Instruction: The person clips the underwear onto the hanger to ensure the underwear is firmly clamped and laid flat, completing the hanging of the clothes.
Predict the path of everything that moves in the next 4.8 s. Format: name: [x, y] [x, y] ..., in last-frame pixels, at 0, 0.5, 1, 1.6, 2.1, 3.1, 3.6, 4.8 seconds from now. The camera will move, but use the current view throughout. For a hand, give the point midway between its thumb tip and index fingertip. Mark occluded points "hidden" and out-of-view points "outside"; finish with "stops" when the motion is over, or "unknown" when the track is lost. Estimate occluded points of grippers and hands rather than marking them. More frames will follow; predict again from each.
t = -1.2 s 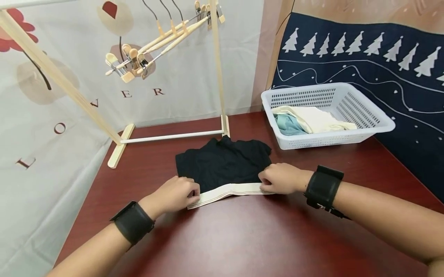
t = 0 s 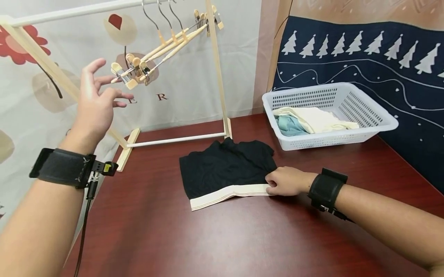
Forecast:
wooden clip hanger: [162, 46] [163, 45] [165, 45] [149, 35] [109, 40] [128, 73] [158, 101] [166, 93]
left hand: [111, 75] [129, 70] [138, 69] [107, 48] [60, 59] [93, 88] [112, 99] [126, 109]

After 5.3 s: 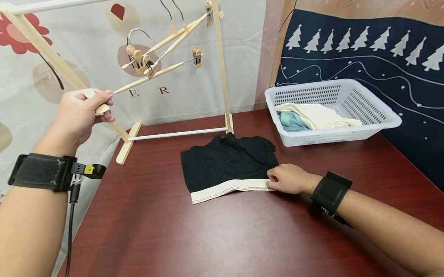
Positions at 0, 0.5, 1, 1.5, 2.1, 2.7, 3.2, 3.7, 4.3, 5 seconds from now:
black underwear with cream waistband: [229, 165] [229, 164] [229, 164] [230, 164] [230, 162] [230, 162] [230, 162] [230, 162] [229, 156] [227, 156]
wooden clip hanger: [151, 77] [141, 76] [162, 112] [190, 154] [234, 163] [244, 180] [250, 193] [251, 197] [249, 200] [249, 203]
left hand: [111, 96] [108, 100] [135, 132] [157, 170] [198, 177] [207, 194] [219, 207] [224, 210] [274, 175] [281, 181]
right hand: [275, 184] [274, 184] [275, 183] [275, 182] [278, 155] [287, 174] [296, 188] [296, 189] [297, 195] [298, 199]

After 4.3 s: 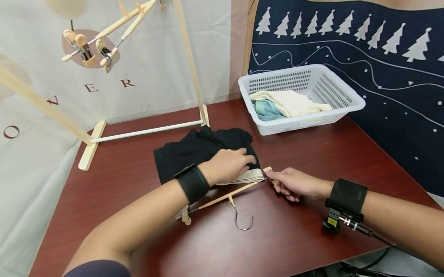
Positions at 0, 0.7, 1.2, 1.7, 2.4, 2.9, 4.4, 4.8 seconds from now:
black underwear with cream waistband: [205, 152] [203, 152] [203, 150] [200, 148] [199, 147] [201, 145] [204, 162] [201, 162]
left hand: [252, 168] [260, 173] [258, 173] [262, 167] [263, 166] [264, 168] [175, 207] [172, 204]
right hand: [275, 185] [276, 190] [276, 189] [274, 189] [272, 186] [271, 185] [194, 213] [190, 214]

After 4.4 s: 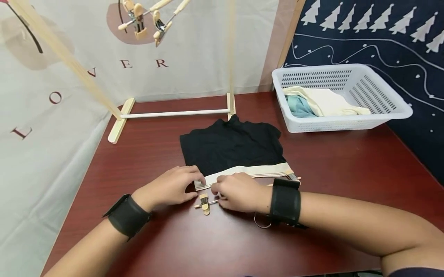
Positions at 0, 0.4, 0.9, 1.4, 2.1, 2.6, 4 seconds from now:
wooden clip hanger: [253, 195] [258, 188] [256, 186] [262, 180] [263, 179] [261, 180] [248, 186]
right hand: [220, 199] [215, 200] [208, 197] [207, 188] [208, 185] [209, 190] [228, 38]

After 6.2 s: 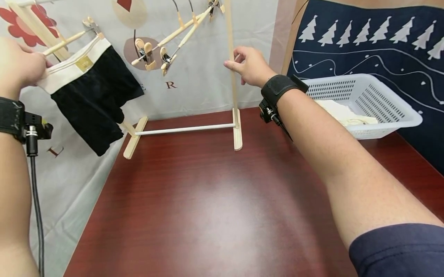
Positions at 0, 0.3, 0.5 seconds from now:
black underwear with cream waistband: hidden [98, 94] [109, 88]

